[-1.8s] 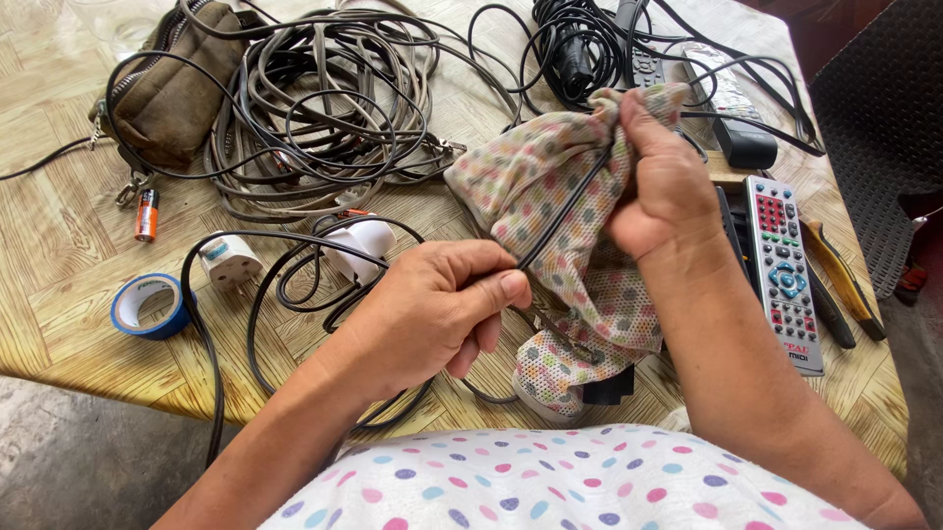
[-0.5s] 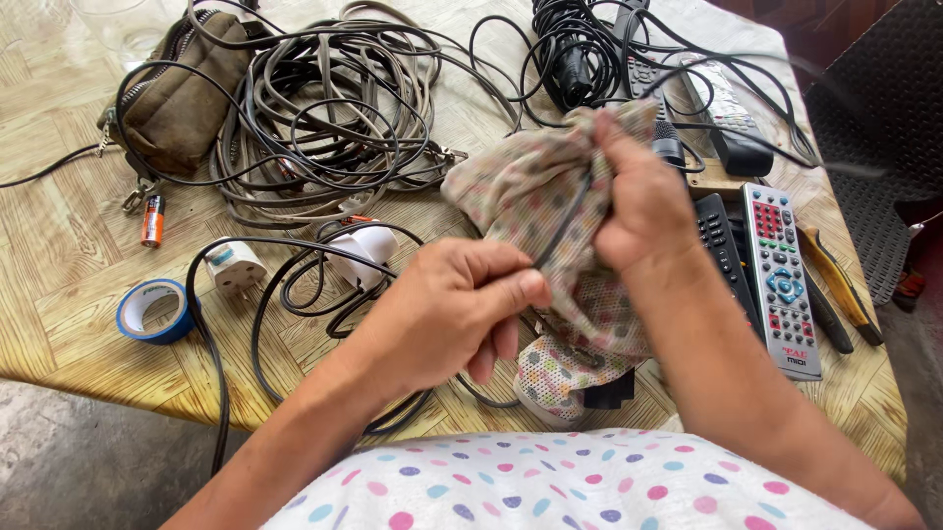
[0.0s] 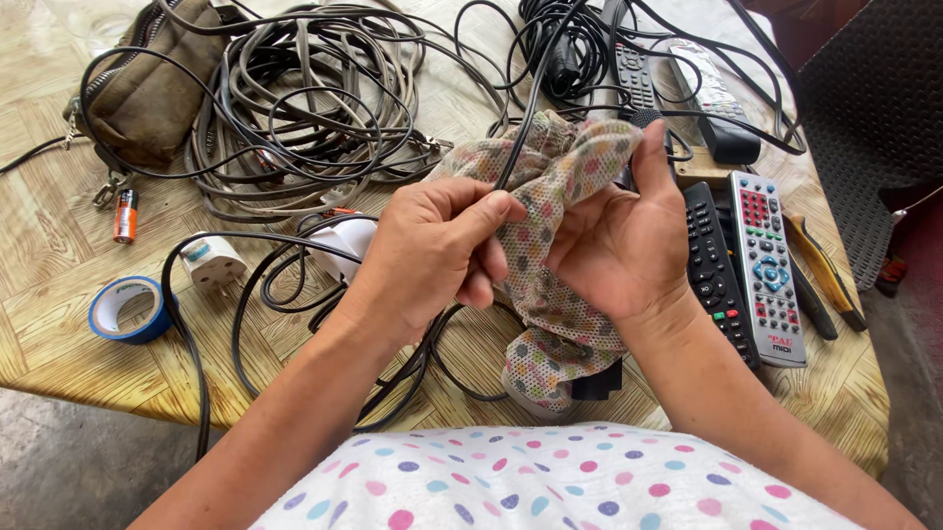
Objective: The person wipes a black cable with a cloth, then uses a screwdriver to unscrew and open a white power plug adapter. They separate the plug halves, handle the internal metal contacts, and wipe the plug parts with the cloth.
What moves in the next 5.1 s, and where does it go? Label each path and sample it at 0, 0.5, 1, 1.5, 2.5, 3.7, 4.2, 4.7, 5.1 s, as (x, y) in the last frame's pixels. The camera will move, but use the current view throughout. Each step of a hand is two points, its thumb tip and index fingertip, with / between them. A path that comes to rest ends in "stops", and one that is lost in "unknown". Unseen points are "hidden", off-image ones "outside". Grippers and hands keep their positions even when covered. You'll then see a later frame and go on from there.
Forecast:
polka-dot mesh cloth: (553, 228) (566, 206) (573, 179) (566, 256) (607, 189) (599, 194) (534, 240) (561, 226) (542, 234)
black cable: (504, 180) (535, 178) (537, 185) (549, 153) (563, 225) (557, 286) (500, 215) (533, 223) (525, 209)
left hand: (505, 197)/(524, 217) (535, 203)/(558, 216) (546, 205)/(557, 212) (560, 164)/(579, 175) (549, 245)/(557, 261) (545, 307)/(535, 322) (508, 205)/(514, 220) (526, 232)/(528, 263) (532, 221)/(517, 244)
right hand: (662, 122)/(583, 133) (667, 134)/(608, 92) (645, 149)/(586, 130) (577, 189)/(584, 228) (659, 91)/(626, 85) (661, 86)/(629, 65) (531, 203)/(494, 220) (596, 136)/(553, 132) (565, 169)/(529, 158)

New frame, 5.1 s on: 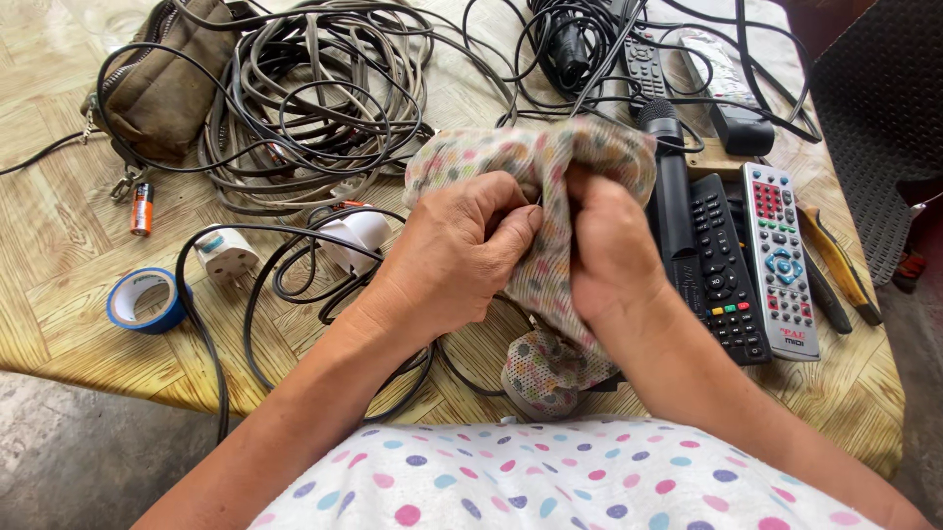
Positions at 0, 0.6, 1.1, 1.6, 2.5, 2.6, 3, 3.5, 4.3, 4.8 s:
polka-dot mesh cloth: (548, 228) (562, 213) (571, 212) (546, 225) (581, 219) (570, 226) (582, 209) (583, 212) (600, 195) (549, 223)
black cable: (530, 203) (529, 195) (513, 224) (523, 203) (546, 132) (544, 153) (531, 206) (558, 240) (549, 229) (530, 211)
left hand: (537, 215)/(522, 238) (516, 207)/(517, 233) (496, 233)/(507, 261) (528, 207)/(516, 234) (532, 149)/(543, 177) (550, 148)/(551, 192) (524, 221)/(530, 257) (556, 258)/(555, 292) (535, 249)/(550, 283) (531, 224)/(535, 259)
right hand: (570, 164)/(535, 152) (599, 108)/(554, 111) (627, 100)/(584, 95) (571, 160)/(534, 142) (638, 131)/(578, 129) (606, 149)/(558, 147) (617, 128)/(581, 125) (633, 108)/(601, 94) (662, 87)/(631, 78) (568, 155)/(540, 149)

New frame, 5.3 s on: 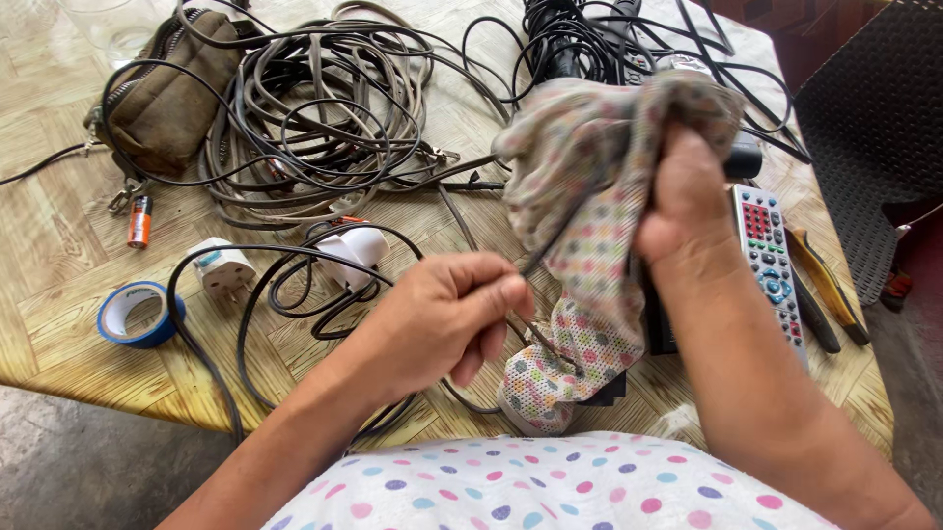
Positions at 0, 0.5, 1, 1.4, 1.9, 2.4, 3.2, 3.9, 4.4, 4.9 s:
polka-dot mesh cloth: (592, 213) (594, 215) (550, 239) (597, 227) (570, 243) (546, 252) (582, 232) (580, 236) (564, 245) (541, 239)
black cable: (535, 261) (538, 239) (536, 239) (538, 268) (537, 261) (531, 243) (548, 269) (532, 259) (534, 235) (518, 240)
left hand: (520, 284)/(528, 316) (524, 259)/(536, 290) (537, 251)/(541, 284) (522, 293)/(531, 328) (529, 279)/(532, 318) (529, 260)/(532, 296) (529, 277)/(534, 322) (516, 275)/(513, 318) (513, 244)/(519, 287) (515, 253)/(530, 291)
right hand: (664, 89)/(626, 90) (646, 112)/(614, 96) (584, 165)/(557, 168) (668, 103)/(635, 101) (628, 135)/(595, 131) (571, 179)/(542, 179) (648, 137)/(614, 133) (636, 135)/(603, 127) (607, 150)/(555, 149) (560, 185)/(536, 181)

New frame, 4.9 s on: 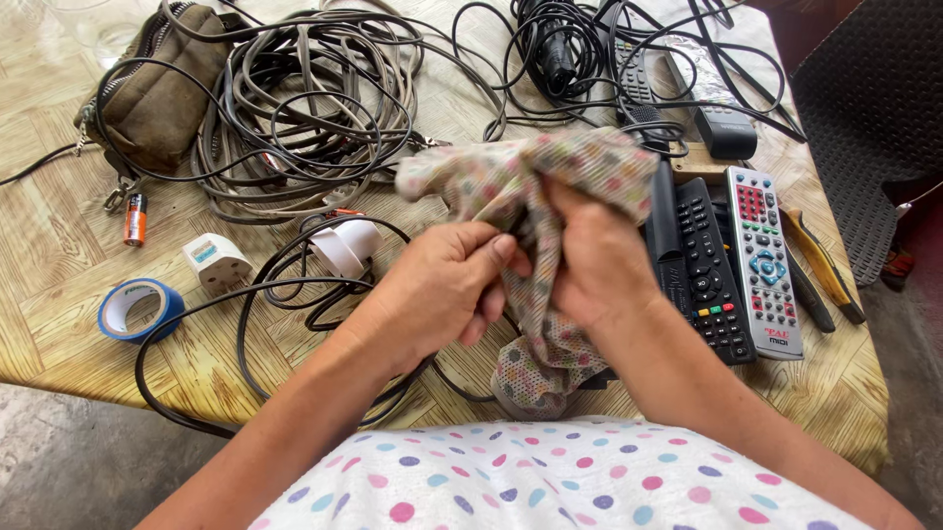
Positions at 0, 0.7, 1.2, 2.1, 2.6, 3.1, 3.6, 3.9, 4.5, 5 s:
polka-dot mesh cloth: (533, 228) (549, 231) (524, 247) (572, 224) (564, 225) (560, 219) (532, 246) (572, 216) (571, 216) (583, 218)
black cable: (510, 230) (531, 229) (500, 225) (512, 252) (517, 254) (524, 228) (504, 218) (491, 228) (485, 211) (510, 221)
left hand: (507, 243)/(523, 280) (517, 241)/(525, 287) (508, 232)/(511, 274) (494, 267)/(506, 307) (502, 267)/(504, 313) (504, 244)/(510, 283) (503, 224)/(508, 261) (470, 240)/(476, 277) (465, 223)/(477, 259) (493, 230)/(499, 267)
right hand: (552, 174)/(527, 171) (578, 146)/(551, 149) (530, 183)/(506, 192) (624, 113)/(599, 109) (608, 122)/(581, 117) (599, 140)/(565, 131) (545, 179)/(520, 180) (633, 93)/(605, 90) (604, 109)/(575, 102) (644, 96)/(615, 95)

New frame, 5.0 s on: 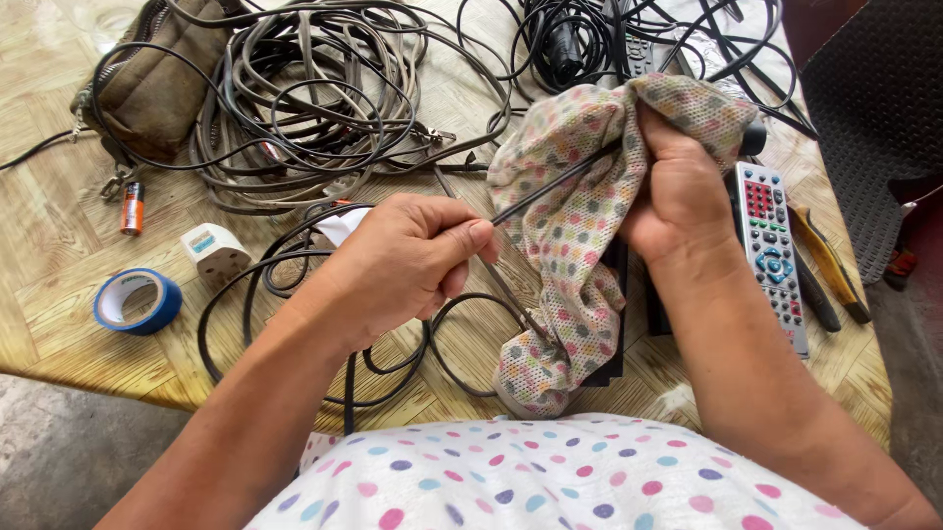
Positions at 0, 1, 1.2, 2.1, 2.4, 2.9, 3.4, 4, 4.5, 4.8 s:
polka-dot mesh cloth: (578, 213) (524, 230) (546, 226) (513, 224) (532, 219) (525, 224) (513, 222) (507, 228) (565, 208) (512, 228)
black cable: (504, 216) (503, 208) (499, 220) (486, 195) (487, 208) (484, 203) (476, 214) (481, 198) (472, 225) (486, 194)
left hand: (486, 226)/(493, 264) (497, 220)/(493, 259) (478, 230)/(480, 268) (487, 205)/(500, 218) (469, 230)/(477, 255) (481, 223)/(484, 251) (488, 229)/(493, 265) (485, 199)/(488, 252) (450, 238)/(455, 287) (496, 190)/(503, 242)
right hand: (641, 89)/(612, 87) (537, 159)/(504, 165) (600, 113)/(567, 108) (523, 152)/(492, 158) (576, 116)/(547, 105) (551, 133)/(515, 137) (502, 175)/(489, 174) (509, 169)/(491, 186) (632, 82)/(605, 76) (510, 141)/(483, 161)

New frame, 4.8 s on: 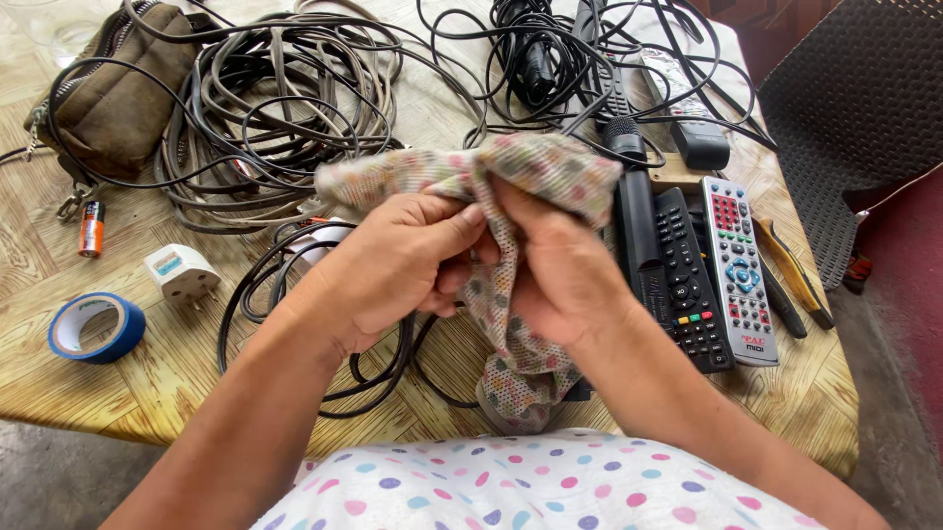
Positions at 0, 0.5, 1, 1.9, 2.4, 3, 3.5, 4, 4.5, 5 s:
polka-dot mesh cloth: (501, 243) (517, 225) (569, 215) (519, 235) (562, 211) (556, 220) (585, 230) (596, 234) (554, 257) (567, 233)
black cable: (474, 209) (493, 203) (501, 251) (489, 197) (469, 164) (503, 180) (497, 216) (449, 115) (531, 195) (505, 271)
left hand: (484, 205)/(491, 257) (490, 216)/(497, 264) (483, 260)/(492, 310) (484, 192)/(497, 241) (456, 189)/(465, 203) (494, 195)/(500, 225) (454, 211)/(442, 216) (436, 133)/(440, 129) (524, 218)/(521, 210) (510, 291)/(481, 302)
right hand: (498, 157)/(471, 177) (522, 157)/(493, 167) (633, 89)/(597, 78) (533, 158)/(487, 171) (623, 114)/(581, 111) (595, 114)/(557, 122) (655, 93)/(625, 91) (660, 112)/(632, 114) (573, 148)/(549, 152) (628, 102)/(593, 97)

